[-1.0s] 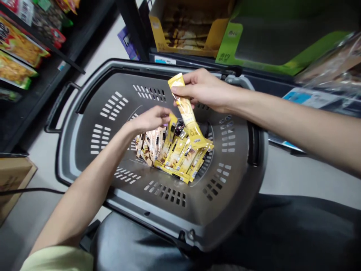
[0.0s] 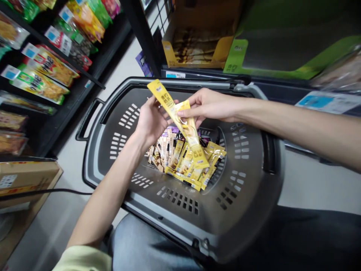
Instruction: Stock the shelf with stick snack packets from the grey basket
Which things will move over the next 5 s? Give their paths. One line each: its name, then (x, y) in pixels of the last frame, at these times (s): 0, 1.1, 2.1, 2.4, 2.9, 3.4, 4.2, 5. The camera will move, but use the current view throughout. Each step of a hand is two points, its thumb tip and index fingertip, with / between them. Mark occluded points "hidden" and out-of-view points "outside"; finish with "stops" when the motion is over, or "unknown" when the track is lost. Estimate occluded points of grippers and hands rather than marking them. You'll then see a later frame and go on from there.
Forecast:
yellow stick packet: (192, 135) (173, 98) (177, 109) (177, 112) (184, 114) (189, 113) (194, 93) (164, 95)
yellow stick packet: (170, 109) (150, 113) (161, 115) (161, 115) (164, 114) (171, 114) (178, 116) (132, 105)
left hand: (159, 93)/(169, 97) (163, 90)/(165, 90) (181, 104)/(180, 110) (182, 106)/(180, 111) (181, 103)/(180, 112) (194, 112)/(192, 112) (198, 117)/(198, 118) (140, 80)/(142, 89)
right hand: (177, 120)/(181, 113) (177, 116)/(186, 103) (175, 98)/(186, 99) (177, 92)/(176, 94) (177, 96)/(181, 95) (179, 96)/(183, 91) (186, 69)/(187, 84) (180, 91)/(181, 89)

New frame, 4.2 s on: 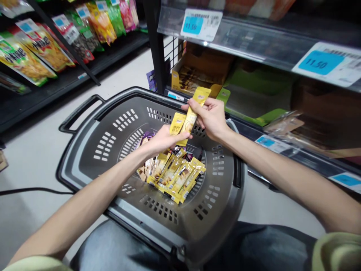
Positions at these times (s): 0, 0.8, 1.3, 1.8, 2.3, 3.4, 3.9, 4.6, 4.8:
yellow stick packet: (192, 116) (168, 111) (162, 105) (169, 70) hidden hidden hidden hidden hidden
yellow stick packet: (174, 130) (139, 112) (143, 112) (140, 112) (143, 114) (150, 118) (161, 88) (161, 88) (159, 84)
left hand: (191, 135)/(190, 136) (153, 95)/(151, 101) (146, 87)/(154, 94) (130, 79)/(145, 89) (138, 81)/(155, 96) (149, 88)/(160, 103) (162, 99)/(168, 100) (161, 102)/(169, 101) (161, 100)/(168, 98)
right hand: (191, 98)/(187, 108) (182, 111)/(182, 110) (170, 117)/(166, 104) (168, 83)/(170, 68) (197, 70)/(193, 60) (151, 81)/(155, 91) (164, 49)/(168, 64) (149, 97)/(153, 105) (147, 101)/(148, 111)

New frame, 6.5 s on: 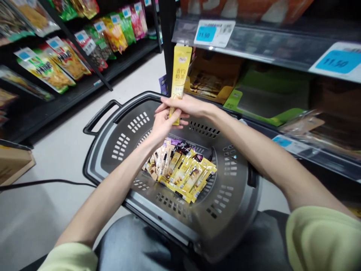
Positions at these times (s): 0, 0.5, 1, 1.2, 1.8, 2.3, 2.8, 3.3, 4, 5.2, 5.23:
yellow stick packet: (179, 84) (178, 87) (178, 87) (179, 86) (168, 84) (167, 85) (175, 82) (174, 91) (175, 80) hidden hidden
left hand: (183, 108)/(185, 112) (179, 107)/(184, 108) (182, 108)/(180, 107) (181, 116)/(173, 105) (164, 99)/(174, 102) (161, 102)/(171, 105) (164, 99)/(167, 101) (173, 108)/(167, 107) (167, 95)/(164, 94) (175, 121)/(181, 119) (177, 124)/(182, 123)

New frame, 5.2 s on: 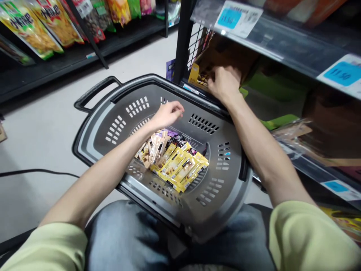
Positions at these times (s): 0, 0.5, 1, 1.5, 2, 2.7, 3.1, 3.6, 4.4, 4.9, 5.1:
yellow stick packet: hidden hidden hidden (175, 177) (172, 152) (168, 100) (166, 98) (166, 99) (165, 105) stops
yellow stick packet: hidden hidden hidden hidden hidden (176, 94) (175, 91) (184, 91) (182, 94) (178, 102) (177, 103)
left hand: (178, 114)/(184, 114) (169, 153)/(173, 154) (176, 168)/(183, 169) (166, 183)/(176, 182) unknown
right hand: (210, 79)/(212, 75) (210, 79)/(213, 77) (210, 79)/(213, 77) (211, 78)/(215, 76) (211, 79)/(215, 76) (187, 72)/(182, 87) (175, 93)/(174, 92) (174, 93)/(180, 91) (176, 87)/(181, 86) (174, 86)/(183, 91) (174, 88)/(183, 92)

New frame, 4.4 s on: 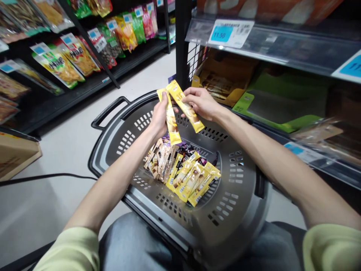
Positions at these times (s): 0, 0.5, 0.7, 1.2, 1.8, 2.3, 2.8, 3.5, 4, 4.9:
yellow stick packet: (170, 117) (169, 119) (169, 118) (169, 118) (169, 112) (178, 92) (175, 93) (181, 84) (179, 86) (182, 89)
yellow stick packet: (185, 106) (181, 113) (181, 114) (180, 113) (180, 106) (192, 91) (193, 90) (199, 86) stops
left hand: (167, 88)/(176, 98) (180, 96)/(178, 100) (181, 97)/(179, 100) (180, 96)/(177, 100) (178, 90)/(177, 93) (182, 97)/(179, 96) (181, 97)/(176, 97) (180, 100)/(172, 94) (181, 102)/(173, 98) (183, 102)/(179, 102)
right hand: (179, 101)/(184, 98) (176, 100)/(186, 103) (176, 102)/(186, 103) (175, 113)/(179, 106) (171, 131)/(165, 118) (172, 114)/(169, 100) (173, 113)/(175, 109) (177, 102)/(176, 100) (178, 102)/(178, 97) (183, 99)/(186, 94)

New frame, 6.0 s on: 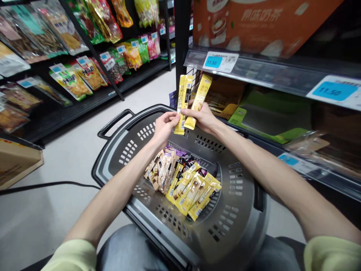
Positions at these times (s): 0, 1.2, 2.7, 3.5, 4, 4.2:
left hand: (183, 115)/(180, 116) (166, 107)/(160, 106) (163, 110)/(156, 108) (165, 106)/(158, 107) (168, 111)/(161, 107) (169, 109)/(161, 107)
right hand: (181, 112)/(187, 107) (184, 109)/(188, 103) (184, 109)/(190, 102) (185, 108)/(190, 102) (185, 106)/(190, 102) (186, 105)/(189, 101)

